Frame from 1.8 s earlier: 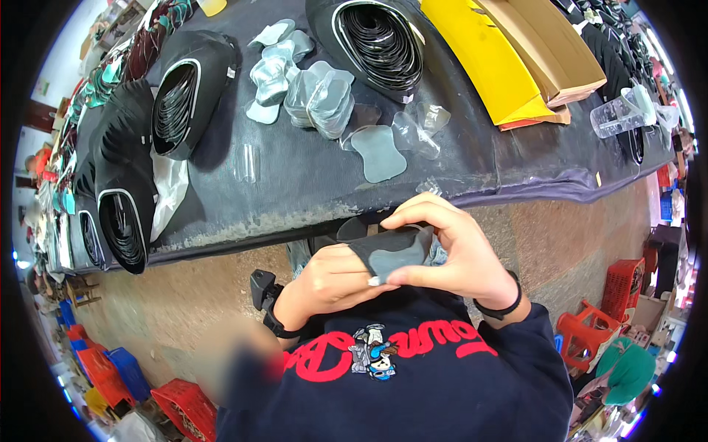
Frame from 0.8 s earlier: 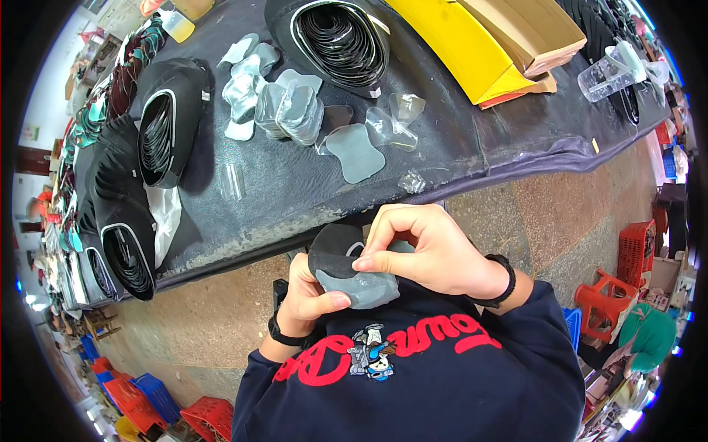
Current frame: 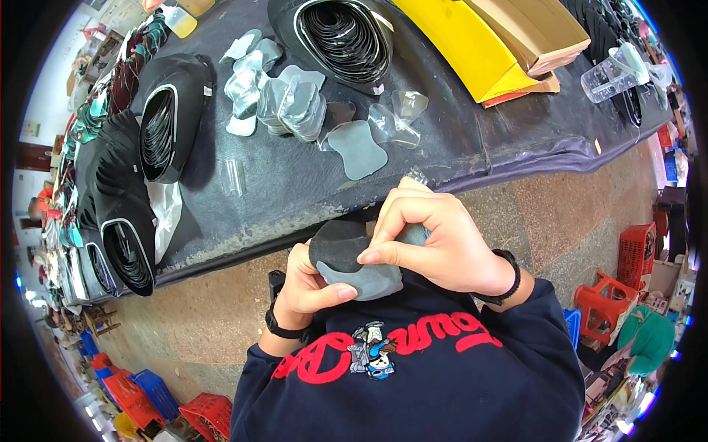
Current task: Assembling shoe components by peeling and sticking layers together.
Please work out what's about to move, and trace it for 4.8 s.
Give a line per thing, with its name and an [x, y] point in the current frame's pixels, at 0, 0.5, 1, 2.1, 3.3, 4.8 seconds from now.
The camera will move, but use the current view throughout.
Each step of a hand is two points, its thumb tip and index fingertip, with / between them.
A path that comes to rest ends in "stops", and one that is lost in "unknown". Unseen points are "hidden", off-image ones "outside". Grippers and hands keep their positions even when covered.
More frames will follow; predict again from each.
black shoe upper with grey heel patch: [354, 263] [352, 265] [356, 260] [368, 261] [369, 243] [351, 272]
left hand: [350, 292]/[362, 264] [354, 309]/[357, 278] [358, 297]/[360, 256] [329, 250]/[358, 243] [331, 215]/[357, 245] [347, 268]/[357, 248]
right hand: [372, 257]/[388, 251] [403, 193]/[405, 214] [376, 266]/[357, 260] [380, 228]/[355, 244] [353, 230]/[340, 234] [364, 270]/[343, 265]

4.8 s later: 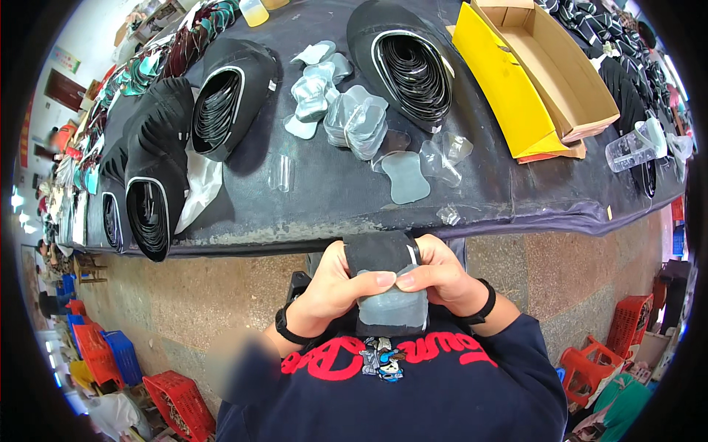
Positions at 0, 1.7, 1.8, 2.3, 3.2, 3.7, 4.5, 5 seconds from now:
black shoe upper with grey heel patch: [387, 282] [190, 123] [212, 113] [232, 92] stops
grey heel patch: [406, 177] [406, 177] [406, 177] [406, 177] [424, 189] [518, 225] [489, 182] [419, 187]
clear backing film scraps: [445, 157] [445, 157] [445, 157] [445, 157] [446, 152] [485, 229] hidden hidden
left hand: [388, 276]/[398, 261] [145, 180]/[153, 142] [182, 179]/[189, 170] [210, 135]/[179, 140] [331, 165]/[290, 137] [458, 265]/[475, 233] [479, 260]/[494, 246] [351, 183]/[426, 156]
right hand: [402, 280]/[383, 274] [480, 359]/[494, 331] [637, 281]/[633, 264] unknown

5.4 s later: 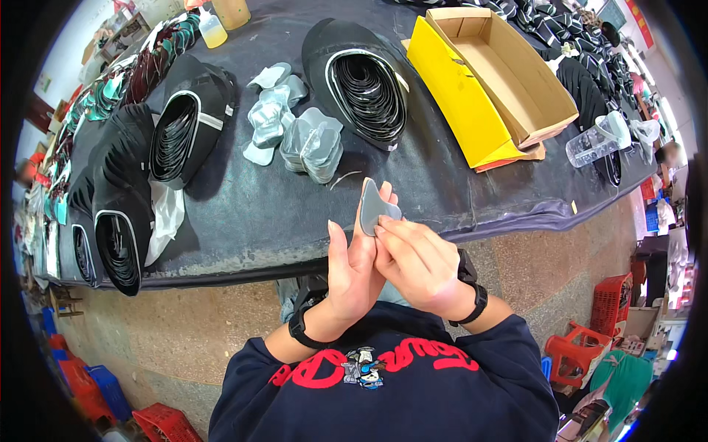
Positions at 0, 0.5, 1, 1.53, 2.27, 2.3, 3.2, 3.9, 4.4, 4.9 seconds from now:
grey heel patch: [377, 208] [375, 208] [370, 220] [334, 209] [354, 206] [354, 206] [378, 222] [395, 210] [374, 226] [385, 227]
grey heel patch: hidden hidden [385, 209] [417, 184] stops
grey heel patch: hidden hidden hidden hidden hidden hidden hidden [285, 205] [261, 203] [261, 203]
left hand: [322, 221]/[375, 184] [327, 218]/[372, 186] [372, 218]/[390, 218] [302, 217]/[323, 181] [316, 239]/[344, 185] [315, 239]/[345, 185] [329, 213]/[359, 202] [261, 203]/[274, 209] [378, 244]/[370, 222] [314, 204]/[325, 208]
right hand: [384, 243]/[386, 229] [382, 241]/[384, 229] [388, 230]/[393, 226] [387, 216]/[387, 195] [360, 231]/[364, 221] [360, 231]/[364, 221] [398, 202]/[392, 202] [417, 205]/[416, 204] [373, 234]/[378, 230] [407, 225]/[409, 222]

